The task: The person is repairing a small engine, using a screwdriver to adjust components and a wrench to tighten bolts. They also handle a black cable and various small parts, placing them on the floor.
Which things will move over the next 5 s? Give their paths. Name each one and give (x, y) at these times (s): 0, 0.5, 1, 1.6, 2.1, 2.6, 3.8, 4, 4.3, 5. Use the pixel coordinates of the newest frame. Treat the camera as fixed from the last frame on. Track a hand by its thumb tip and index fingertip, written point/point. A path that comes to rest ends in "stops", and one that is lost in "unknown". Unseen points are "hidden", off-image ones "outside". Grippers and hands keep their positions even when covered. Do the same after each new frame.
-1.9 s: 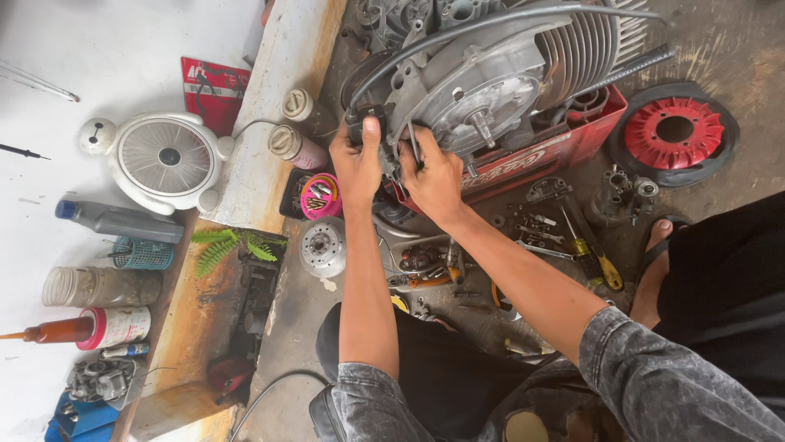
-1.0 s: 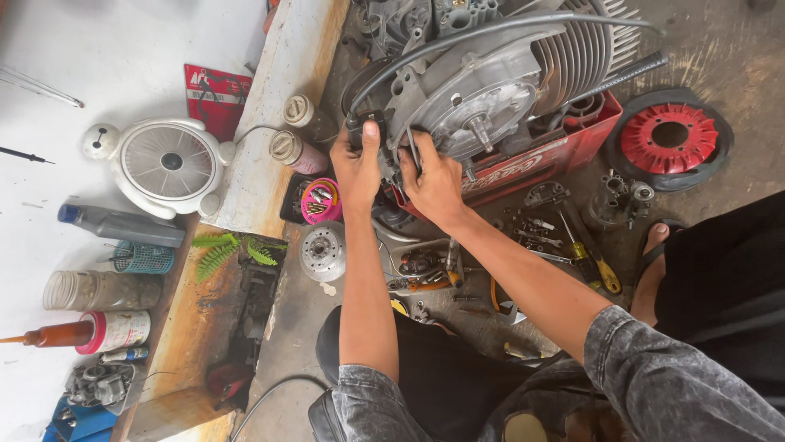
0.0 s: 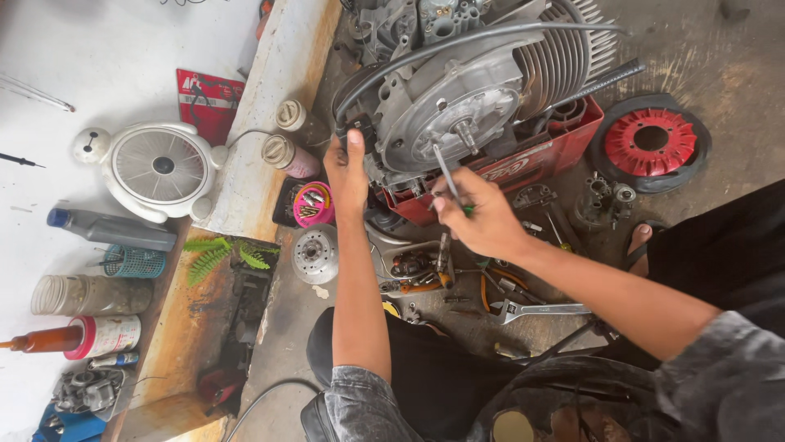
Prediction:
green and black handled screwdriver: (462, 204) (561, 193) (572, 197) (566, 205) stops
left hand: (351, 130)/(364, 131) (398, 191)/(400, 181) (499, 209)/(498, 199) (505, 213)/(496, 204) (509, 215)/(502, 207) (510, 217)/(502, 210) (518, 221)/(504, 195) (511, 212)/(512, 199) (516, 213)/(511, 198) (509, 212)/(506, 199)
right hand: (438, 204)/(432, 193) (528, 198)/(520, 182) (532, 202)/(524, 188) (522, 210)/(517, 195) (524, 203)/(522, 209) (530, 197)/(520, 210) (525, 208)/(517, 205) stops

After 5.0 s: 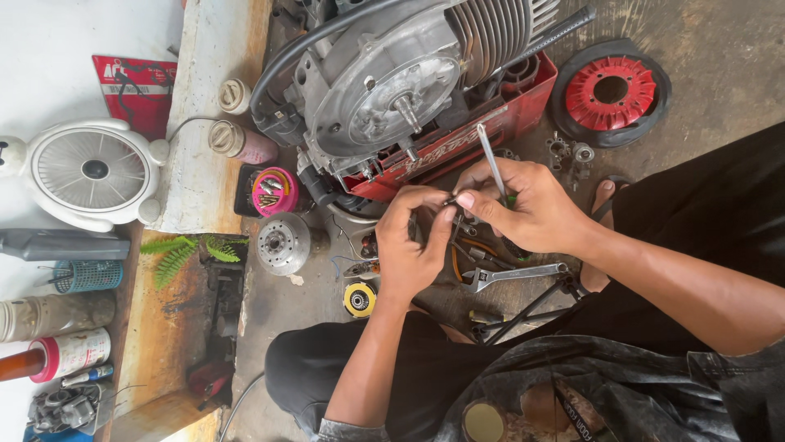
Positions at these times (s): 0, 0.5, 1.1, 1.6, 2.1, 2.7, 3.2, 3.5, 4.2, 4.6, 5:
green and black handled screwdriver: (504, 194) (507, 197) (502, 195) (502, 194) (505, 196) (505, 195) (505, 196) (504, 196) (566, 135) (606, 111) (588, 128)
left hand: (448, 205)/(444, 191) (451, 208)/(448, 199) (455, 207)/(452, 197) (455, 208)/(452, 199) (454, 209)/(451, 199) (453, 210)/(444, 190) (453, 206)/(448, 192) (453, 209)/(445, 189) (485, 206)/(484, 203) (494, 201)/(491, 203) (472, 202)/(469, 206)
right hand: (468, 196)/(462, 195) (465, 205)/(459, 192) (468, 193)/(467, 207) (468, 192)/(468, 210) (466, 201)/(462, 202) (466, 200)/(459, 194) (466, 202)/(458, 196) (466, 202)/(457, 197) (526, 127)/(524, 134) (565, 98)/(559, 107) (575, 95)/(555, 105)

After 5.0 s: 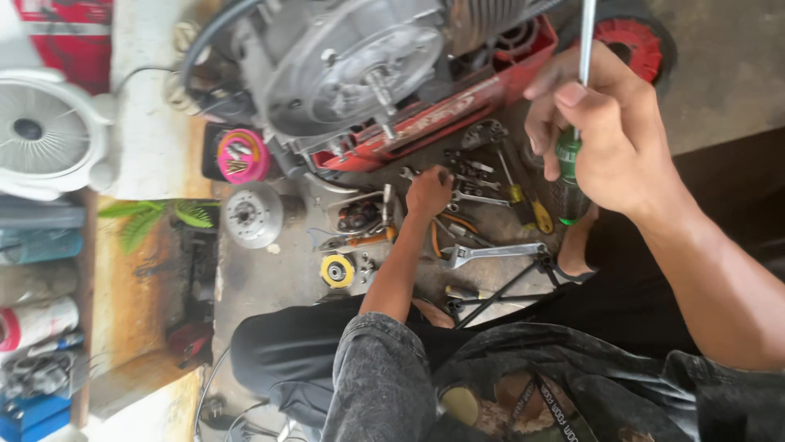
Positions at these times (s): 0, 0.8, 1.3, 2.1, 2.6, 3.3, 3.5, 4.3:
green and black handled screwdriver: (573, 129) (356, 216) (327, 196) (327, 192) (330, 188) (327, 190) (330, 186) (322, 192)
left hand: (451, 176)/(448, 179) (161, 129)/(199, 88) (189, 93)/(251, 64) (178, 83)/(250, 70) (173, 79)/(249, 69) (173, 81)/(249, 70) (185, 83)/(249, 74) (197, 80)/(249, 69)
right hand: (562, 88)/(538, 96) (334, 182)/(331, 189) (304, 154)/(303, 168) (301, 152)/(299, 170) (305, 149)/(300, 167) (294, 148)/(287, 166) (297, 147)/(294, 161) (291, 154)/(291, 162)

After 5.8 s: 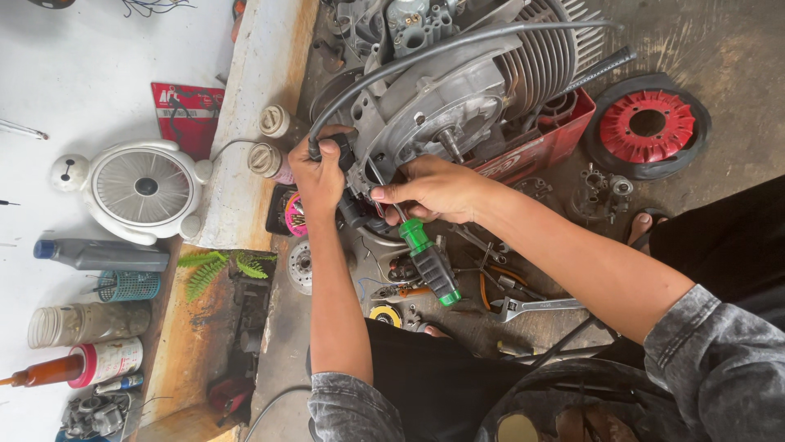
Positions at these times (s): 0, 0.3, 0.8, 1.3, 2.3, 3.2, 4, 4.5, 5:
left hand: (326, 137)/(351, 127) (325, 135)/(351, 126) (327, 137)/(352, 124) (344, 131)/(351, 130) (351, 129)/(352, 130) stops
right hand: (371, 195)/(387, 203) (373, 195)/(380, 206) (378, 198)/(378, 208) (378, 192)/(382, 206) (369, 194)/(383, 208) (375, 191)/(378, 206) (368, 192)/(385, 205) (372, 188)/(386, 200) (379, 167)/(375, 171)

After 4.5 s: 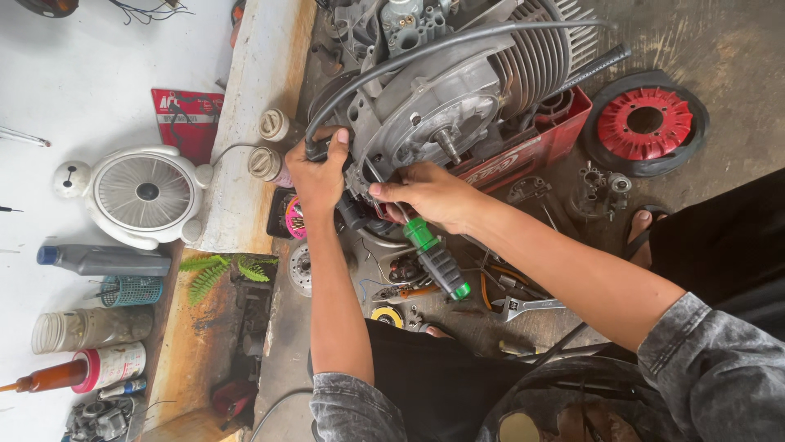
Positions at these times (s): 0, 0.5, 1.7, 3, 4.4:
green and black handled screwdriver: (410, 222) (407, 224) (401, 230) (419, 235) (517, 235)
black ignition coil with cable: (330, 151) (331, 151) (330, 149) (329, 152) (327, 201)
left hand: (344, 128)/(347, 130) (345, 129)/(349, 132) (346, 128)/(347, 131) (344, 129)/(345, 131) (316, 176)/(324, 168)
right hand: (369, 190)/(383, 201) (375, 168)/(372, 172) (376, 179)/(370, 156) (388, 192)/(371, 165) (486, 205)/(446, 177)

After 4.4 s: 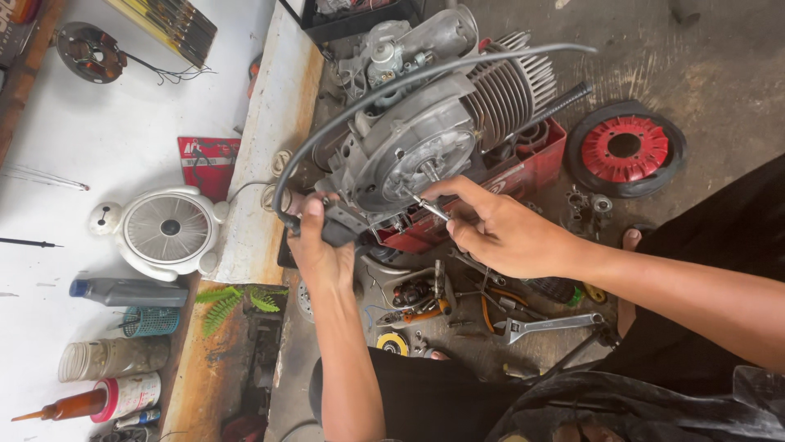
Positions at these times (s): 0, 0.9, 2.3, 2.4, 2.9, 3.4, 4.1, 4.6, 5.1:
green and black handled screwdriver: (491, 248) (502, 253) (513, 242) (512, 244) (511, 246) (507, 252) (507, 249) (513, 252) (510, 246)
black ignition coil with cable: (326, 226) (417, 265) (416, 262) (413, 262) (416, 259) (418, 261) stops
small dark bolt: hidden (423, 239) (430, 242) (428, 242) (430, 242) (429, 242) (433, 235) (439, 245) (432, 239)
left hand: (316, 205)/(323, 198) (416, 247)/(407, 237) (432, 247)/(423, 242) (431, 247)/(423, 243) (431, 248)/(421, 241) (430, 245)/(420, 228) (426, 241)/(420, 244) (434, 245)/(429, 238) (431, 245)/(427, 236)
right hand: (462, 223)/(426, 200) (474, 251)/(435, 235) (479, 250)/(444, 238) (478, 247)/(441, 236) (484, 248)/(438, 238) (483, 252)/(437, 238) (489, 249)/(445, 234) (486, 254)/(440, 238) (473, 249)/(473, 249)

